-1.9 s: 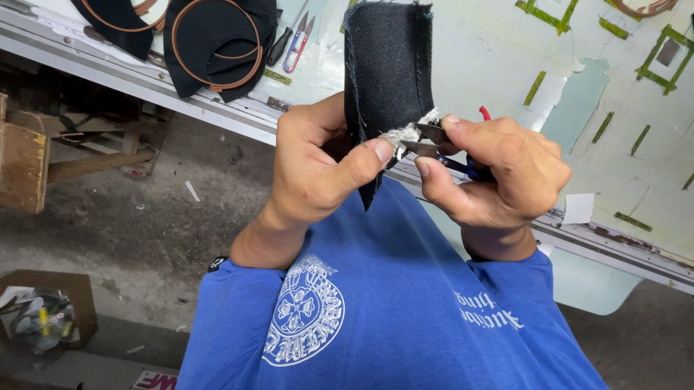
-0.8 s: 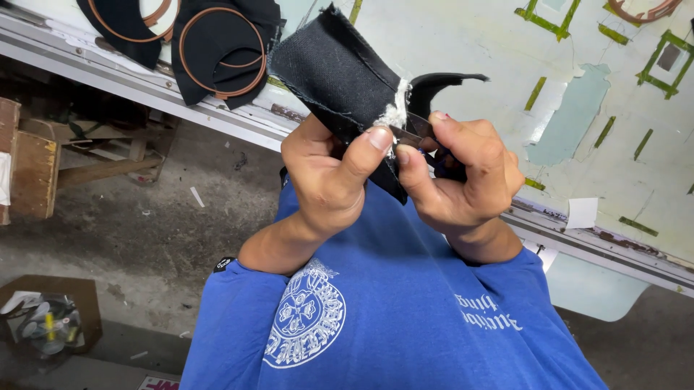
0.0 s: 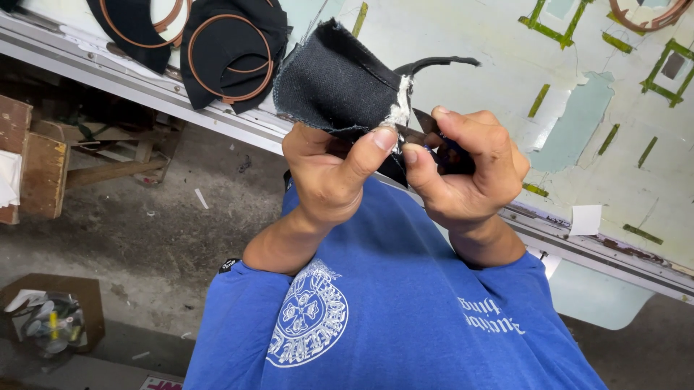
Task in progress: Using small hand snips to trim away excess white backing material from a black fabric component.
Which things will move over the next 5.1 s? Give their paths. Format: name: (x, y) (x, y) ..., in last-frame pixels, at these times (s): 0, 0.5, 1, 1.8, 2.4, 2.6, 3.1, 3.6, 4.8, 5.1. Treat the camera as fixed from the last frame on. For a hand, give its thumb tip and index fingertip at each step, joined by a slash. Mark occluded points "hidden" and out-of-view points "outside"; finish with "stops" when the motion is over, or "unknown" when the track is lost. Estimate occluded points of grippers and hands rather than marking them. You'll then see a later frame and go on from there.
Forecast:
black fabric piece with white backing: (356, 92) (355, 96) (357, 90) (352, 85) (351, 85) (351, 86) (347, 95) (346, 98) stops
small hand snips with dark blades: (434, 142) (440, 142) (433, 142) (428, 132) (446, 139) (431, 137) (429, 139) (420, 138) (432, 141) (425, 142)
left hand: (386, 132)/(375, 132) (394, 129)/(389, 130) (388, 132)/(371, 149) (379, 126)/(374, 115) (378, 128)/(372, 127) (384, 132)/(379, 126) (384, 128)/(379, 132) (378, 131)/(373, 132) (384, 130)/(378, 123) (380, 132)/(367, 107)
right hand: (411, 145)/(444, 121) (416, 149)/(451, 120) (411, 147)/(443, 119) (410, 135)/(422, 118) (424, 147)/(448, 118) (409, 141)/(435, 119) (407, 141)/(436, 118) (403, 140)/(423, 124) (410, 144)/(437, 122) (403, 144)/(431, 125)

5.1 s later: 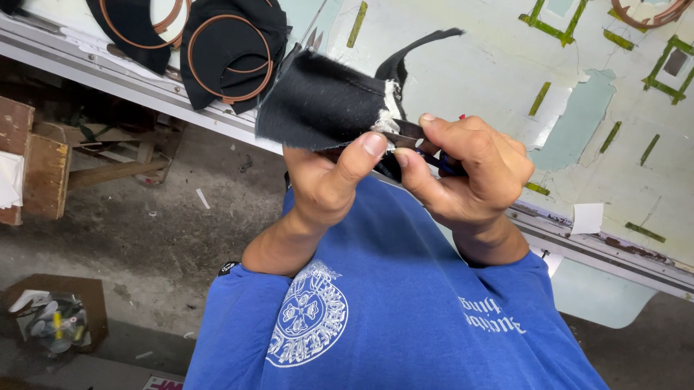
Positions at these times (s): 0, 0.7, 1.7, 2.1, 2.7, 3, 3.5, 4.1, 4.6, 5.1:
black fabric piece with white backing: (343, 104) (347, 126) (340, 128) (342, 127) (345, 132) (347, 126) (346, 122) (339, 117) (342, 110) (339, 108)
small hand snips with dark blades: (423, 143) (439, 153) (426, 148) (429, 148) (431, 148) (441, 144) (439, 149) (423, 142) (419, 137) (431, 143)
left hand: (378, 134)/(365, 109) (391, 137)/(386, 134) (380, 134)/(372, 136) (383, 132)/(380, 124) (388, 140)/(385, 124) (392, 134)/(386, 124) (389, 132)/(385, 131) (377, 127)/(376, 130) (377, 121)/(374, 126) (380, 129)/(363, 119)
right hand: (401, 146)/(429, 127) (416, 156)/(451, 135) (403, 150)/(435, 127) (408, 154)/(441, 133) (406, 151)/(441, 129) (421, 148)/(455, 125) (418, 153)/(452, 133) (402, 144)/(429, 125) (403, 139)/(418, 130) (409, 144)/(435, 125)

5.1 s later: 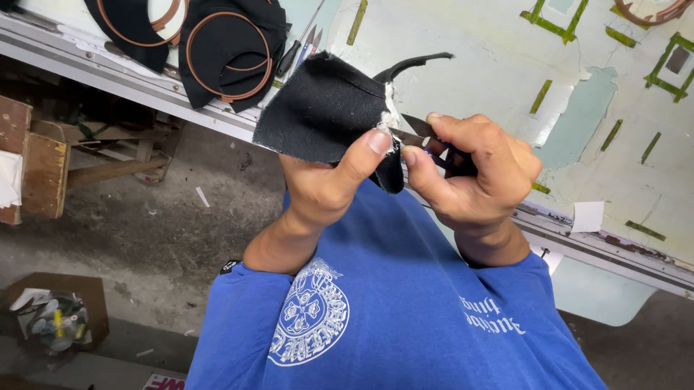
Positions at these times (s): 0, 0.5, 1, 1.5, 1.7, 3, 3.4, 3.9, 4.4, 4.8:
black fabric piece with white backing: (338, 108) (334, 116) (334, 126) (336, 129) (338, 131) (327, 111) (343, 102) (344, 95) (340, 99) (339, 83)
small hand snips with dark blades: (432, 143) (424, 144) (422, 146) (420, 143) (420, 142) (410, 124) (408, 108) (421, 113) (418, 119) (410, 123)
left hand: (380, 130)/(363, 119) (379, 129)/(368, 125) (376, 128)/(364, 123) (377, 128)/(370, 124) (376, 133)/(366, 121) (366, 115)/(368, 102) (375, 108)/(386, 107) (382, 105)/(380, 88) (378, 111)/(377, 107) (374, 89)/(364, 99)
right hand: (409, 145)/(435, 125) (401, 145)/(432, 127) (400, 149)/(431, 126) (397, 145)/(429, 127) (395, 141)/(427, 125) (383, 130)/(400, 89) (399, 110)/(400, 91) (409, 111)/(408, 89) (405, 119)/(419, 99) (393, 123)/(406, 104)

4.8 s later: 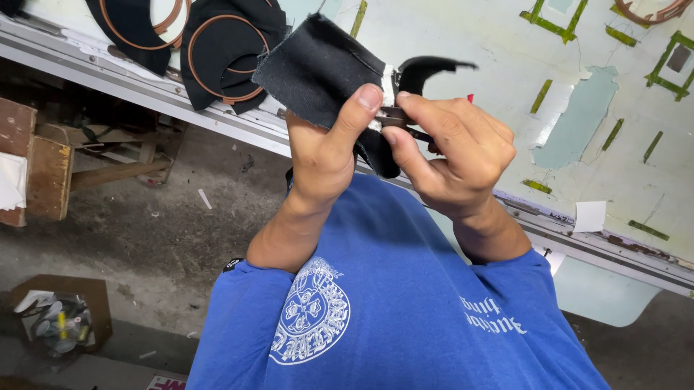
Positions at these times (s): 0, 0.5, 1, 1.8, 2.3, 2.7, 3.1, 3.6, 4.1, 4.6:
black fabric piece with white backing: (338, 82) (346, 112) (346, 117) (341, 107) (342, 106) (340, 95) (345, 105) stops
small hand snips with dark blades: (409, 121) (436, 129) (430, 129) (416, 119) (425, 121) (420, 122) (437, 123) (434, 124) (413, 114) (425, 111)
left hand: (372, 87)/(363, 97) (384, 113)/(381, 112) (384, 122)/(382, 122) (374, 111)/(373, 111) (376, 110)/(370, 108) (384, 105)/(372, 105) (384, 107)/(380, 106) (384, 108)/(379, 105) (377, 109)/(377, 109) (379, 106)/(371, 99)
right hand: (392, 121)/(405, 102) (414, 124)/(435, 104) (411, 125)/(432, 104) (402, 115)/(403, 112) (412, 122)/(421, 105) (405, 118)/(421, 100) (415, 117)/(435, 95) (410, 120)/(433, 96) (402, 114)/(411, 98) (410, 108)/(418, 89)

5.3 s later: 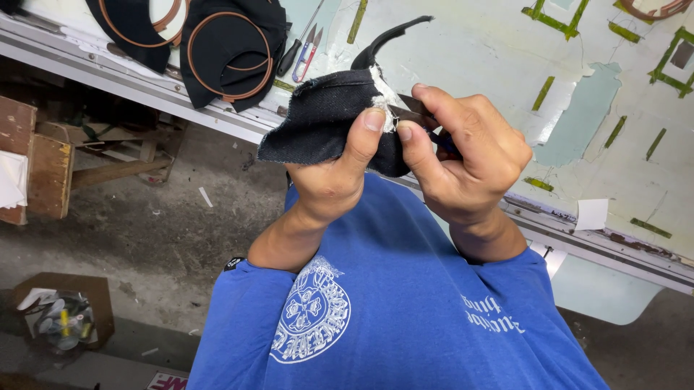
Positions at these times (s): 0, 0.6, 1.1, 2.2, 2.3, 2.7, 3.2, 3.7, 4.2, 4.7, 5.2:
small hand snips with dark blades: (425, 120) (420, 121) (426, 124) (426, 126) (426, 126) (414, 116) (406, 114) (437, 117) (428, 127) (426, 128) (413, 117)
left hand: (375, 109)/(369, 103) (370, 108)/(369, 105) (371, 105)/(363, 96) (376, 114)/(375, 114) (375, 112)/(370, 103) (369, 108)/(374, 115) (368, 106)/(361, 118) (380, 111)/(379, 115) (379, 113)/(367, 112) (382, 114)/(369, 114) (375, 110)/(360, 105)
right hand: (407, 117)/(424, 95) (399, 116)/(417, 93) (404, 123)/(421, 95) (402, 121)/(422, 96) (402, 118)/(423, 93) (392, 111)/(406, 90) (398, 111)/(395, 109) (414, 117)/(423, 93) (405, 120)/(421, 100) (405, 121)/(421, 101) (397, 116)/(412, 91)

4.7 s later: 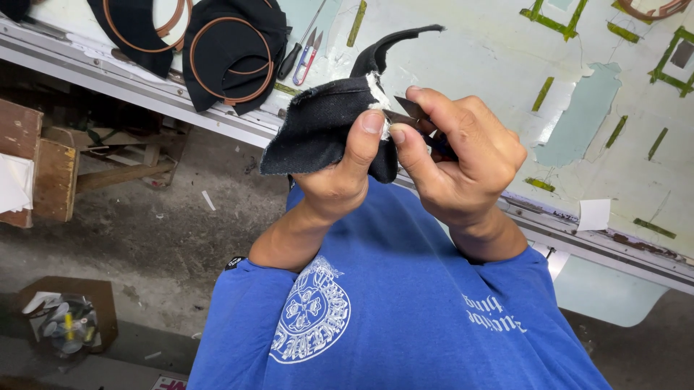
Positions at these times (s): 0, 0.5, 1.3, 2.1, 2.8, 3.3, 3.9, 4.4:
black fabric piece with white backing: (334, 117) (333, 121) (370, 97) (342, 95) (352, 103) (351, 108) (352, 122) (346, 109)
small hand snips with dark blades: (421, 125) (408, 113) (408, 97) (416, 108) (435, 115) (436, 119) (414, 113) (403, 102)
left hand: (377, 112)/(365, 111) (371, 108)/(356, 103) (380, 102)/(376, 105) (378, 102)/(371, 98) (391, 97)/(380, 82) (389, 101)/(379, 96) (384, 116)/(379, 105) (374, 104)/(368, 97)
right hand: (400, 118)/(416, 98) (392, 113)/(407, 88) (405, 102)/(421, 88) (415, 114)/(421, 88) (421, 109)/(435, 93) (421, 116)/(439, 100) (413, 121)/(416, 95) (412, 116)/(411, 90)

